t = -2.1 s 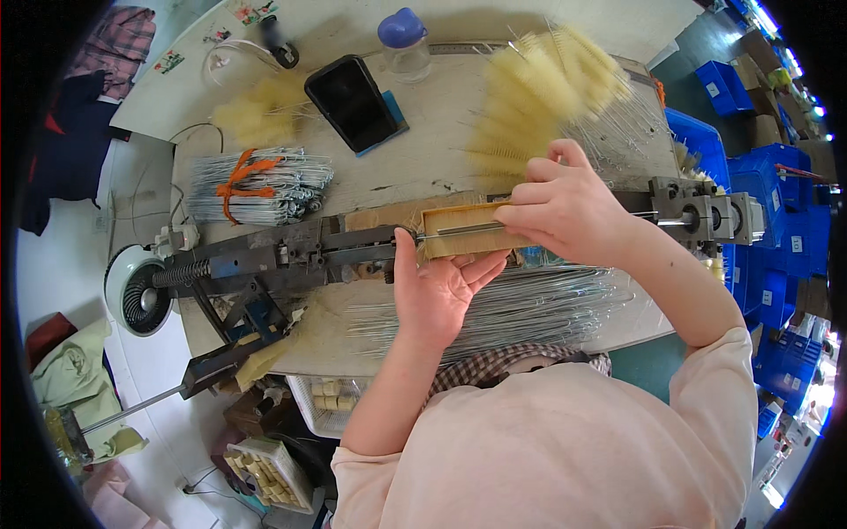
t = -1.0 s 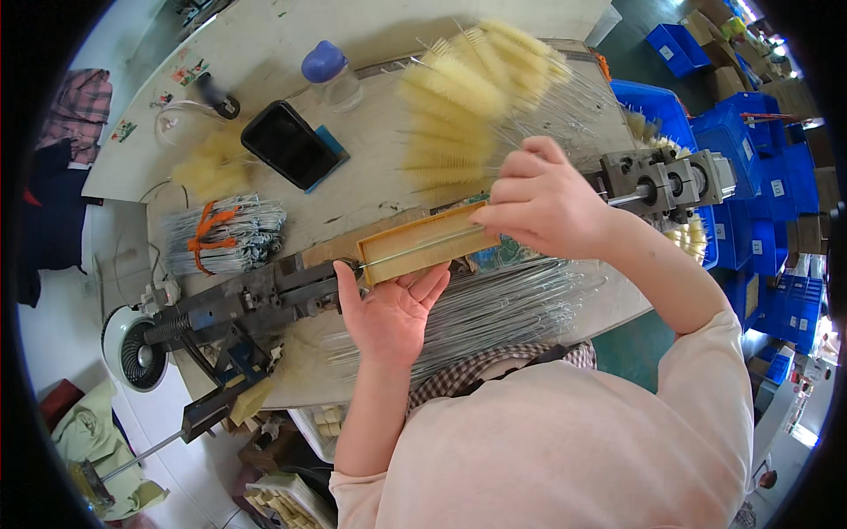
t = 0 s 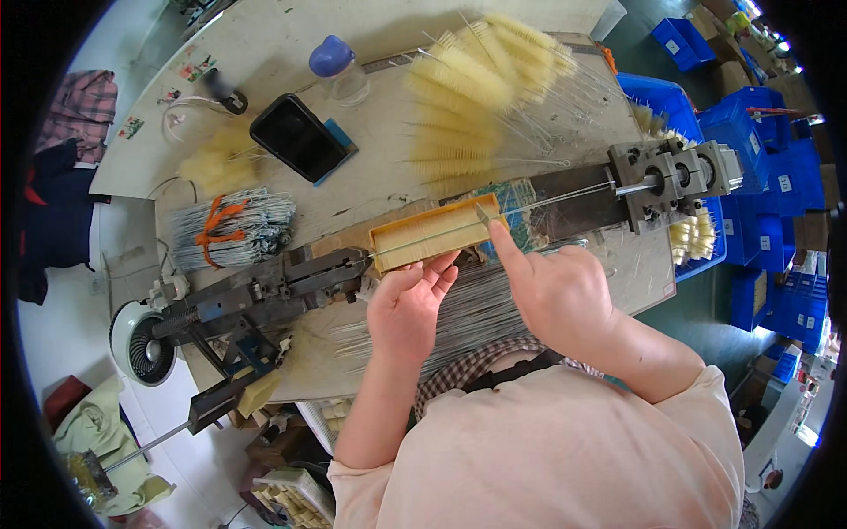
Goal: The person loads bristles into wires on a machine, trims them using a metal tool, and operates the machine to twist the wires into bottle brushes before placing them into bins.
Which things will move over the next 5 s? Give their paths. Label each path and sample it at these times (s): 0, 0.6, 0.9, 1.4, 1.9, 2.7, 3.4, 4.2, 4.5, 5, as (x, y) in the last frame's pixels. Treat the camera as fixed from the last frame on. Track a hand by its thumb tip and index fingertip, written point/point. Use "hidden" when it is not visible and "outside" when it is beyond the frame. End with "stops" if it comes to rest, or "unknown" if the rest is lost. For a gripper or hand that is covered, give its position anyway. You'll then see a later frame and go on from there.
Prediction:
red and yellow bristle tray: (434, 231) (455, 258) stops
flat metal comb tool: (484, 216) (584, 219) (581, 263) (588, 271) (688, 258) hidden hidden (451, 322) (401, 286) (405, 283)
white wrapped clamp lever: hidden (421, 289) (421, 289) (421, 289) (421, 289) (409, 286) (394, 300) (392, 282) (411, 301) (386, 284)
yellow bristle bottle brush: (437, 233) (437, 233) (437, 233) (437, 233) (437, 233) (437, 233) (473, 156) hidden hidden hidden
U-shaped brush stem wire: hidden hidden hidden hidden hidden (516, 233) (538, 244) (559, 221) (513, 217) (515, 214)
left hand: (412, 270)/(426, 234) (444, 287)/(427, 262) (290, 398)/(295, 384) (249, 429)/(263, 425) (466, 353)/(440, 303) (436, 318)/(426, 282) (436, 339)/(403, 315) (414, 297)/(410, 293) (390, 308)/(377, 293) (424, 289)/(396, 262)
right hand: (528, 286)/(502, 231) (594, 254)/(588, 229) (588, 273)/(582, 257) (602, 276)/(598, 267) (725, 273)/(705, 251) (449, 289)/(442, 277) (566, 150)/(551, 143) (480, 286)/(450, 274) (423, 258)/(407, 251) (426, 255)/(393, 241)

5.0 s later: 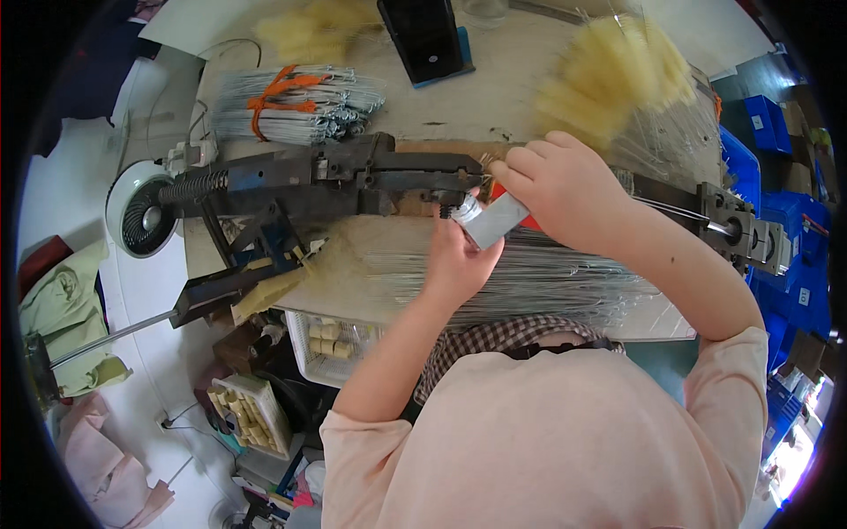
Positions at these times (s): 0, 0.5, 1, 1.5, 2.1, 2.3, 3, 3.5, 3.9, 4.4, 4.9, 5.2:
red and yellow bristle tray: (510, 201) (510, 201) (576, 256) (588, 134) (586, 133) (563, 176) (570, 187) (559, 183) (557, 181) (551, 183) (552, 183) (559, 186)
flat metal comb tool: (496, 221) (532, 278) (606, 247) (643, 160) (639, 156) (605, 191) (590, 175) hidden hidden hidden hidden hidden
U-shaped brush stem wire: (642, 201) (594, 191) stops
bunch of yellow bristles: hidden hidden (338, 256) (593, 205) (595, 189) (520, 191) (510, 197) (526, 189) stops
left hand: (500, 235)/(481, 196) (453, 241)/(440, 223) (338, 264)/(356, 269) (596, 210)/(596, 229) (608, 205)/(611, 222) (534, 197)/(549, 214) (456, 173)/(541, 174) (455, 163)/(545, 170) (456, 165)/(542, 168) (454, 165)/(536, 166) stops
right hand: (528, 201)/(502, 172) (547, 248)/(511, 214) (620, 249)/(608, 228) (632, 172)/(621, 144) (636, 164)/(625, 135) (619, 198)/(601, 166) (635, 211)/(620, 183) (620, 205)/(607, 189) (618, 204)/(607, 194) (609, 204)/(594, 193) (601, 202)/(593, 197) (633, 199)/(620, 185)

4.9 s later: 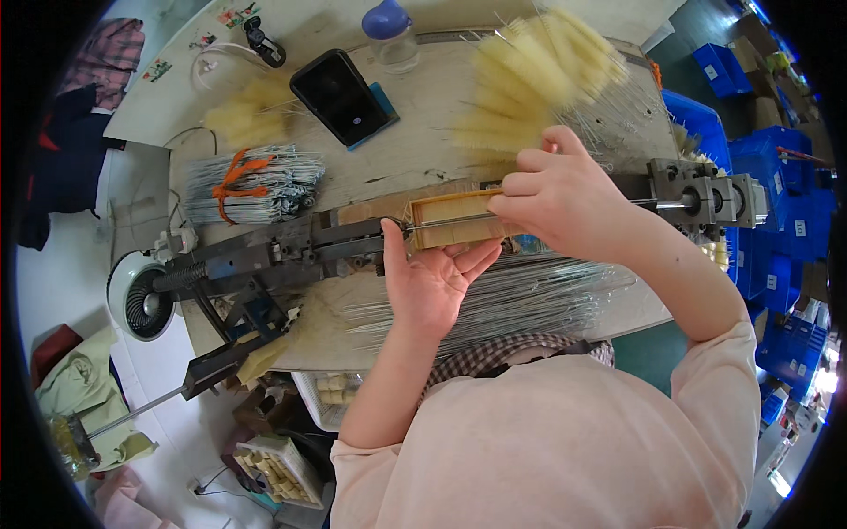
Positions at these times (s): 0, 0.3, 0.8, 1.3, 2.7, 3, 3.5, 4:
red and yellow bristle tray: (470, 218) (478, 218) (475, 218) (479, 213) (480, 249) stops
flat metal comb tool: hidden hidden hidden (542, 209) (622, 252) (603, 268) (624, 262) (734, 341)
left hand: (380, 224)/(465, 202) (376, 225)/(460, 203) (376, 226)/(459, 203) (387, 222)/(456, 202) (422, 296)/(431, 278) (269, 386)/(269, 375) (242, 396)/(258, 394) (460, 335)/(462, 314)
right hand: (529, 219)/(517, 218) (561, 207)/(541, 199) (541, 219)/(521, 207) (577, 238)/(565, 216) (626, 268)/(624, 249) (614, 275)/(612, 258) (623, 263)/(622, 258) (663, 324)/(633, 277)

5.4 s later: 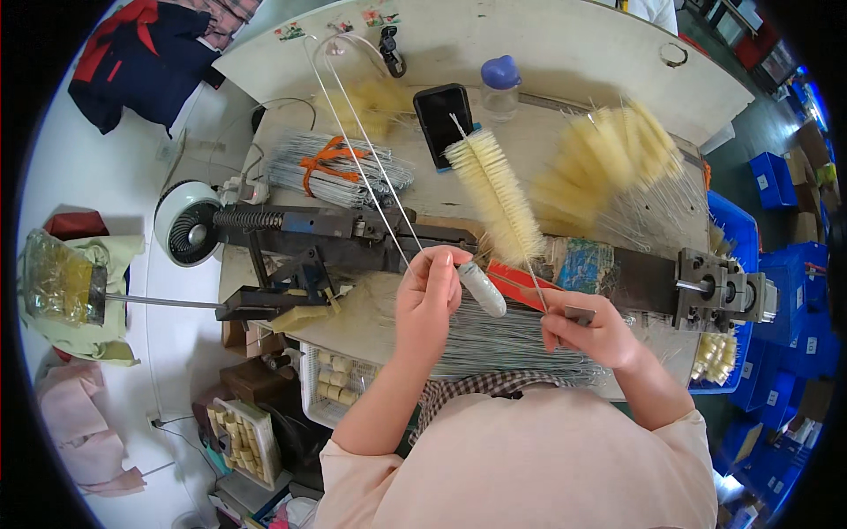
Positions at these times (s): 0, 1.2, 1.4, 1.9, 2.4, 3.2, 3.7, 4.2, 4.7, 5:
flat metal comb tool: (577, 316) (592, 255) (593, 247) (627, 275) (653, 300) (651, 267) (649, 276) (657, 274) (651, 262) (656, 264)
U-shaped brush stem wire: (500, 212) (576, 210) (576, 210) hidden hidden hidden hidden hidden hidden hidden
U-shaped brush stem wire: (364, 148) (440, 163) (523, 222) (603, 252) (624, 267) (603, 263) (596, 268) (604, 267) (602, 257) (610, 258)
bunch of yellow bristles: (495, 196) (567, 208) (567, 208) hidden hidden hidden hidden hidden hidden hidden
left hand: (442, 253)/(464, 261) (445, 290)/(458, 282) (464, 281)/(464, 276) (532, 268)/(525, 262) (545, 275)/(536, 258) (531, 276)/(521, 259) (519, 286)/(515, 272) (529, 279)/(523, 275) (526, 270)/(513, 258) (534, 270)/(526, 256)
right hand: (549, 321)/(527, 291) (603, 253)/(603, 221) (604, 243)/(605, 213) (694, 336)/(708, 318) (646, 288)/(632, 271) (643, 251)/(626, 242) (636, 256)/(621, 251) (645, 258)/(631, 250) (642, 246)/(624, 241) (649, 244)/(631, 241)

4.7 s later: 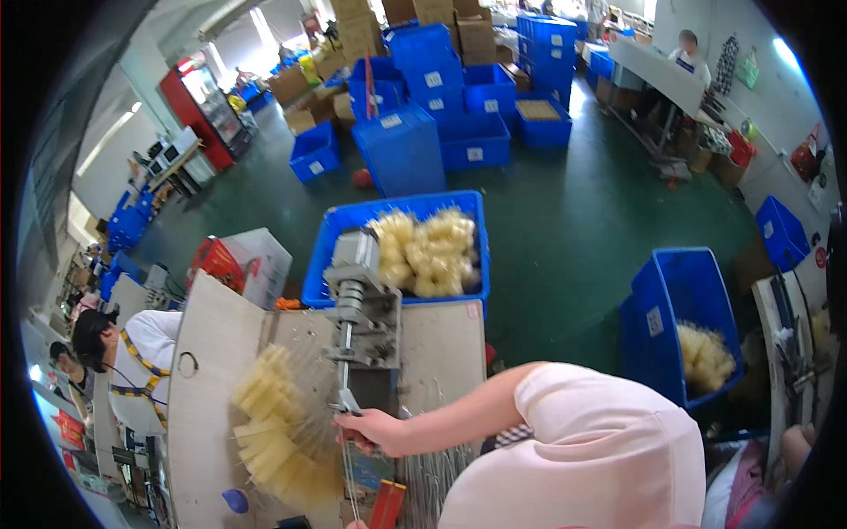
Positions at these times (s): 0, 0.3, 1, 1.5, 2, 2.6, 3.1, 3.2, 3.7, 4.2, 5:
red and yellow bristle tray: (386, 505) (386, 505) (386, 505) (386, 505) (386, 505) (386, 505) (392, 493) (395, 489) (397, 480) (319, 499) (357, 509)
flat metal comb tool: (349, 402) (350, 397) (370, 425) outside outside outside (395, 483) (398, 479) (389, 463) (321, 471) (330, 469)
U-shaped brush stem wire: (348, 463) (347, 456) (355, 486) (338, 486) (338, 488) (336, 494) (345, 500) stops
bunch of yellow bristles: hidden hidden hidden hidden hidden hidden outside outside outside (354, 477) outside
left hand: (365, 526)/(362, 528) (363, 521)/(358, 521) outside outside outside/(374, 527) (397, 523)/outside outside outside outside (363, 477)/(375, 471) outside/(357, 513)
right hand: (336, 419)/(337, 432) (333, 412)/(335, 428) (370, 440)/(363, 443) (367, 523)/outside (364, 528)/outside (369, 524)/outside (392, 472)/(374, 488) (392, 468)/(375, 478) (389, 458)/(375, 468) (324, 479)/(313, 476) (335, 480)/(335, 479)

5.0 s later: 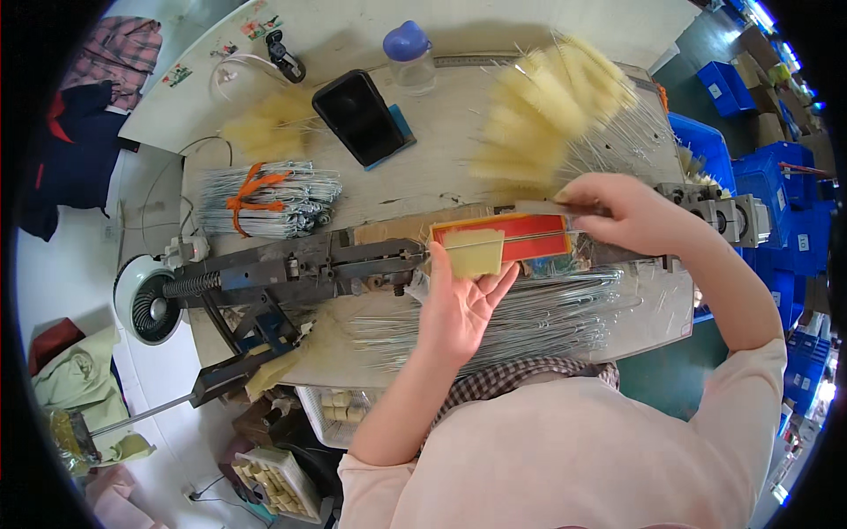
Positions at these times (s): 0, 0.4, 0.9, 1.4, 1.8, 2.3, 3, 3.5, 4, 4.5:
red and yellow bristle tray: (506, 238) (487, 241) (489, 241) (491, 240) (486, 240) (495, 238) (483, 240) (489, 238) (481, 239) (496, 238)
flat metal comb tool: (589, 212) hidden hidden hidden hidden hidden hidden hidden hidden (574, 234)
left hand: (431, 243)/(490, 233) (399, 250)/(493, 227) (405, 244)/(485, 225) (404, 248)/(483, 224) (405, 243)/(486, 223) (398, 247)/(477, 226) (405, 243)/(478, 223) (402, 243)/(474, 223) (408, 240)/(480, 220) (412, 243)/(477, 225)
right hand: (574, 220)/(565, 213) (541, 256)/(524, 248) (563, 242)/(547, 237) (538, 275)/(518, 270) (546, 241)/(527, 235) (571, 254)/(559, 249) (550, 236)/(536, 229) (562, 236)/(550, 226) (534, 240)/(522, 232) (609, 256)/(600, 243)

